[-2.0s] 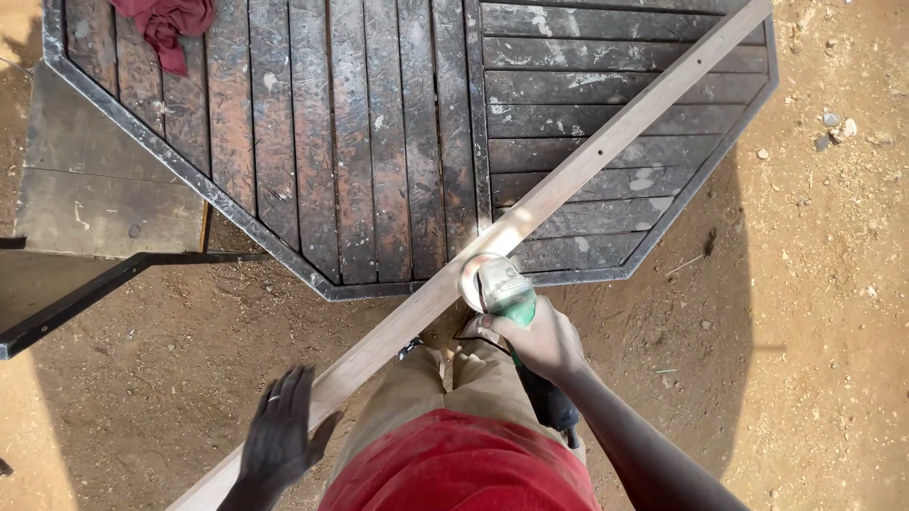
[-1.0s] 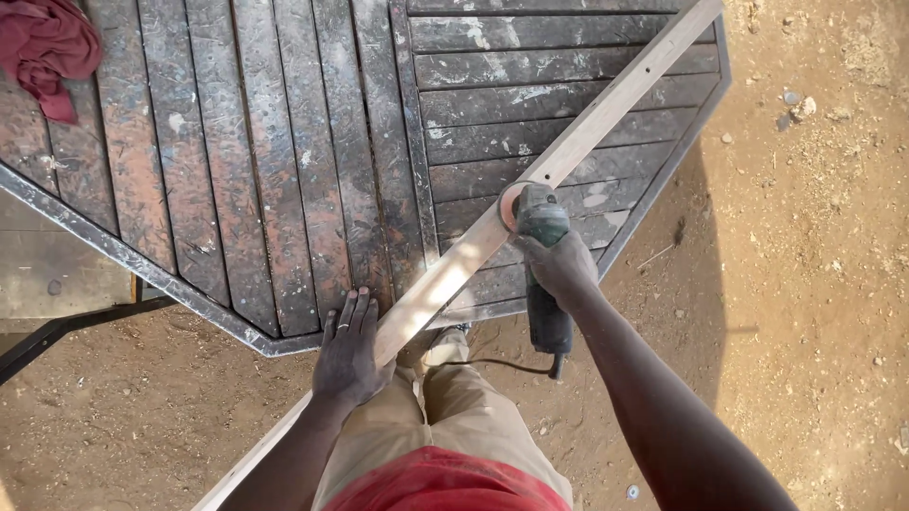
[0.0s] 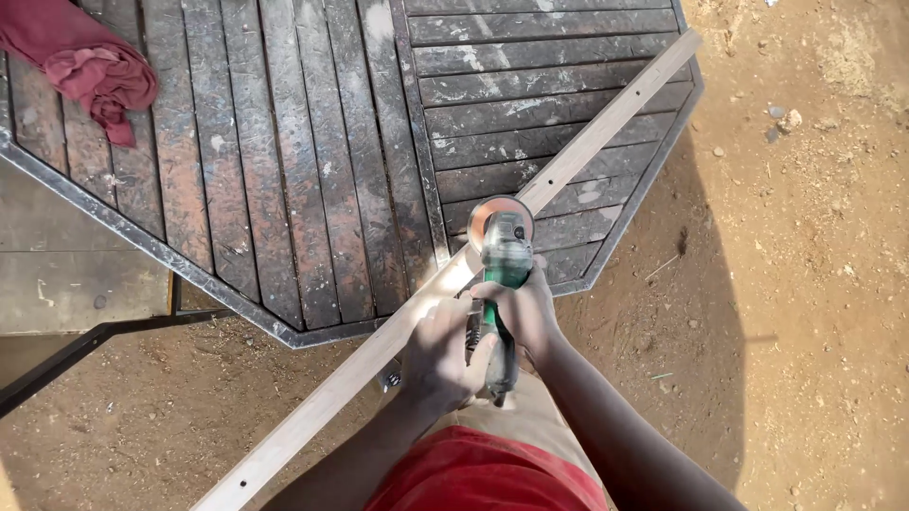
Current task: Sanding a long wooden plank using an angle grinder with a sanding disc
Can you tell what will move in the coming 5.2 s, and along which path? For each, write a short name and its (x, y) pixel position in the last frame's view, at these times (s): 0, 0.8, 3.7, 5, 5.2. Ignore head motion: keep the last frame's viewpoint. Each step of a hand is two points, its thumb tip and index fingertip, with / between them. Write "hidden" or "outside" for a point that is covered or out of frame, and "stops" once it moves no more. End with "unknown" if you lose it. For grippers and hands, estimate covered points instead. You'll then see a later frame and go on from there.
long pale wooden plank: (405, 324) (443, 285) (430, 297) stops
green angle grinder with sanding disc: (503, 287) (421, 322) (509, 248) (438, 337) (445, 327)
left hand: (496, 330)/(470, 292) (460, 320)/(403, 315) (518, 261)/(495, 234) (464, 350)/(427, 341) (467, 328)/(435, 319)
right hand: (465, 278)/(498, 265) (583, 180)/(586, 172) (616, 125)/(624, 67) stops

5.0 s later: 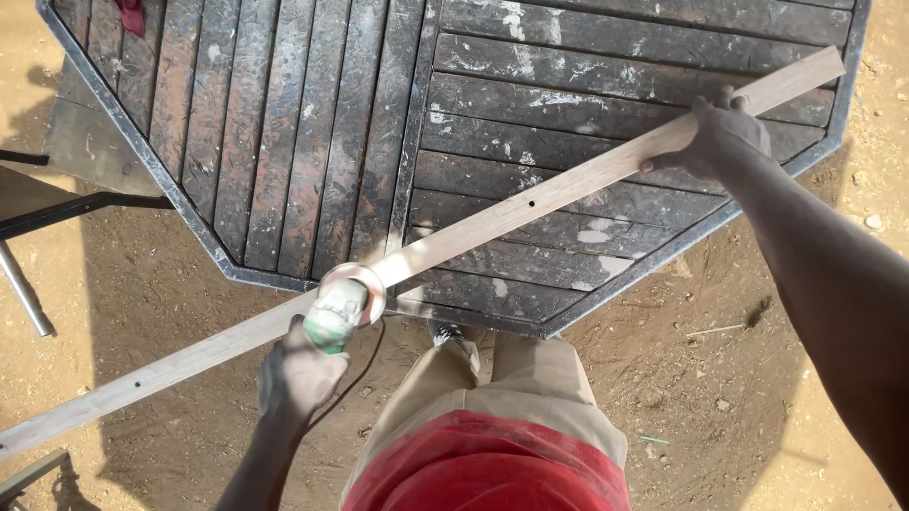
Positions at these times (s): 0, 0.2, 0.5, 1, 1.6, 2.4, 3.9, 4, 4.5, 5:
long pale wooden plank: (355, 284) (353, 292) (351, 287) (347, 290) (325, 296) (359, 284) (389, 272) (385, 273) (364, 285) (373, 281)
green angle grinder with sanding disc: (325, 335) (327, 330) (484, 254) (379, 319) (490, 257) (574, 233) (513, 245) (543, 233) (659, 183) (592, 224)
left hand: (343, 360)/(315, 334) (345, 342)/(327, 316) (498, 264)/(469, 245) (400, 323)/(377, 312) (514, 275)/(474, 246) (592, 243)/(556, 220) (547, 261)/(502, 254) (574, 244)/(532, 240) (686, 190)/(642, 182) (625, 232)/(581, 227)
right hand: (641, 171)/(693, 97) (641, 171)/(693, 96) (645, 168)/(696, 98) (749, 110)/(824, 23) (747, 106)/(805, 58) (752, 101)/(799, 70) (782, 89)/(786, 59) (782, 89)/(786, 59) (789, 91)/(776, 64) (799, 90)/(781, 62)

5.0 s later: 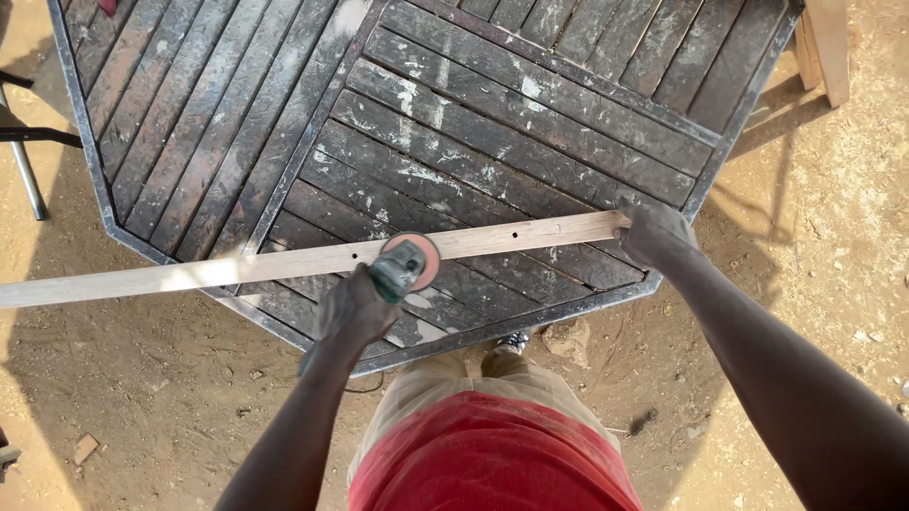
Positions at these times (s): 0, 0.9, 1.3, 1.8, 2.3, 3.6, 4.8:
long pale wooden plank: (173, 278) (169, 280) (167, 281) (175, 282) (172, 280) (234, 271) (228, 271)
green angle grinder with sanding disc: (375, 290) (337, 317) (499, 288) (338, 309) (473, 269) (410, 277) (523, 269)
left hand: (393, 306)/(374, 289) (356, 334)/(338, 315) (504, 301)/(491, 276) (358, 332)/(335, 313) (481, 281)/(467, 259) (427, 303)/(407, 278) (529, 288)/(519, 262)
right hand: (614, 233)/(614, 203) (616, 231)/(618, 201) (618, 231)/(616, 207) (619, 231)/(614, 201) (620, 234)/(624, 204) (618, 261)/(627, 224) (616, 260)/(625, 221)

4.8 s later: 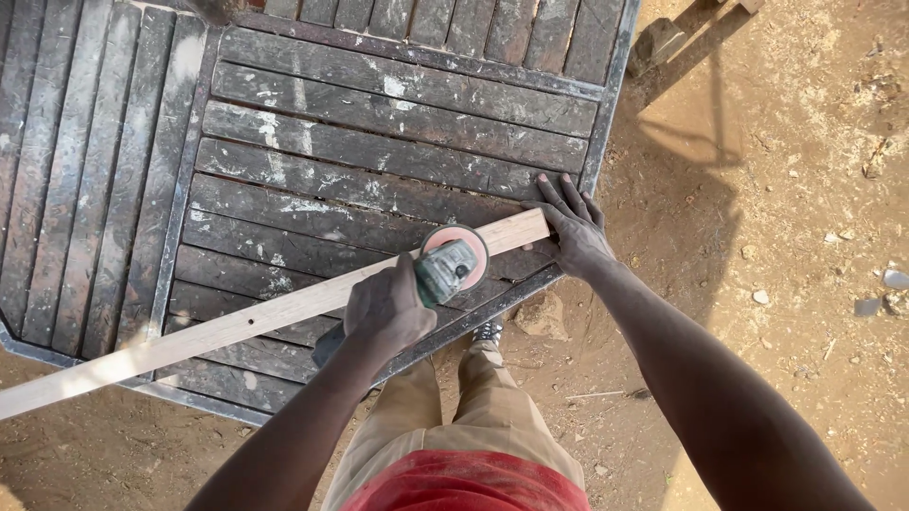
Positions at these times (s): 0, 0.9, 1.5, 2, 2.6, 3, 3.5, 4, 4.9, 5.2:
long pale wooden plank: (74, 382) (81, 379) (85, 378) (83, 376) (84, 374) (82, 374) (67, 379) (66, 379) (48, 386) (47, 384)
green angle grinder with sanding disc: (415, 288) (457, 270) (416, 280) (443, 265) (479, 271) (327, 328) (438, 290) (282, 332) (388, 323) (187, 384)
left hand: (422, 308)/(411, 280) (463, 291)/(452, 261) (424, 304)/(412, 274) (447, 283)/(437, 257) (477, 288)/(474, 258) (349, 351)/(326, 325) (441, 314)/(431, 278) (298, 357)/(277, 331) (392, 347)/(379, 312) (213, 407)/(189, 384)

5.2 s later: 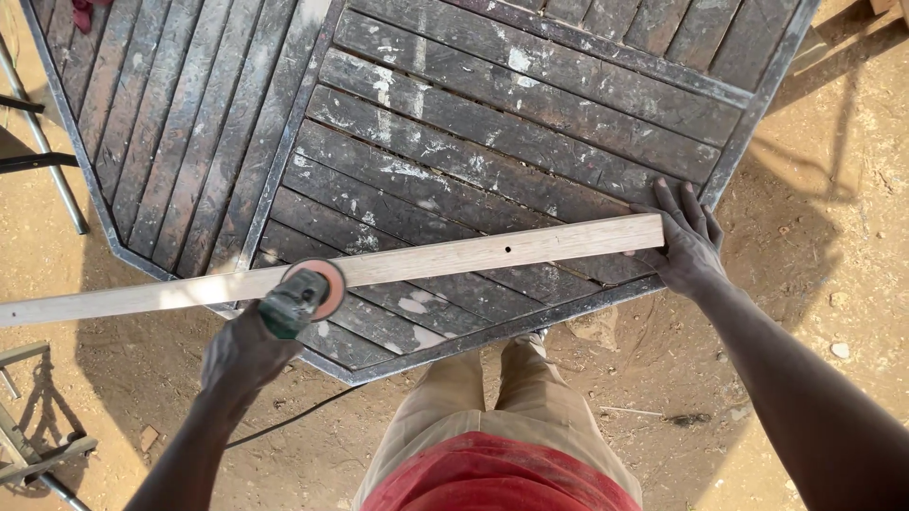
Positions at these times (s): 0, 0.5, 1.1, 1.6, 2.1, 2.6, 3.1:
long pale wooden plank: (159, 295) (152, 295) (157, 296) (154, 293) (155, 293) (132, 313) (132, 313)
green angle grinder with sanding disc: (276, 321) (414, 285) (288, 309) (450, 279) (363, 320) (412, 328) (493, 317)
left hand: (297, 347)/(276, 320) (424, 318)/(405, 271) (313, 329)/(287, 306) (455, 299)/(440, 275) (377, 348)/(357, 322) (432, 354)/(403, 323) (503, 343)/(478, 321)
right hand: (626, 250)/(634, 205) (630, 251)/(634, 199) (625, 248)/(635, 204) (622, 254)/(632, 200) (610, 285)/(651, 225) (617, 285)/(653, 280) (482, 342)/(474, 318)

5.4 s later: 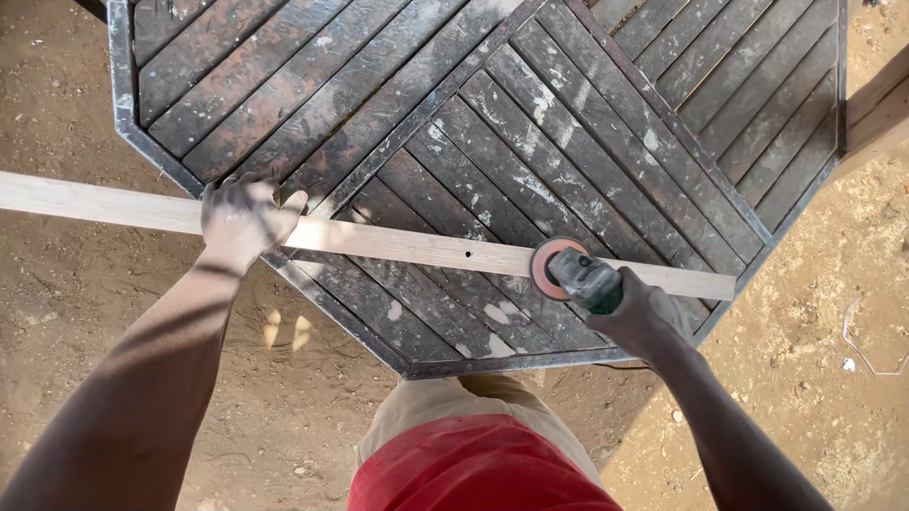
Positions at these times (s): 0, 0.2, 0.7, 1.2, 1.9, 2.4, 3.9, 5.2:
long pale wooden plank: (249, 224) (247, 224) (231, 223) (242, 226) (248, 226) (245, 224) (412, 224) (501, 227)
green angle grinder with sanding disc: (608, 294) (492, 272) (641, 295) (435, 292) (578, 322) (585, 318) (759, 383) (693, 324)
left hand: (288, 200)/(268, 208) (294, 201)/(270, 210) (290, 201)/(275, 208) (291, 207)/(274, 209) (295, 208)/(276, 214) (268, 208)/(260, 209) (559, 225)/(515, 198) (547, 235)/(526, 210)
right hand: (575, 320)/(609, 292) (469, 306)/(498, 270) (602, 315)/(638, 291) (419, 317)/(440, 280) (553, 343)/(581, 314) (548, 324)/(582, 314) (716, 373)/(725, 380) (683, 300)/(674, 312)

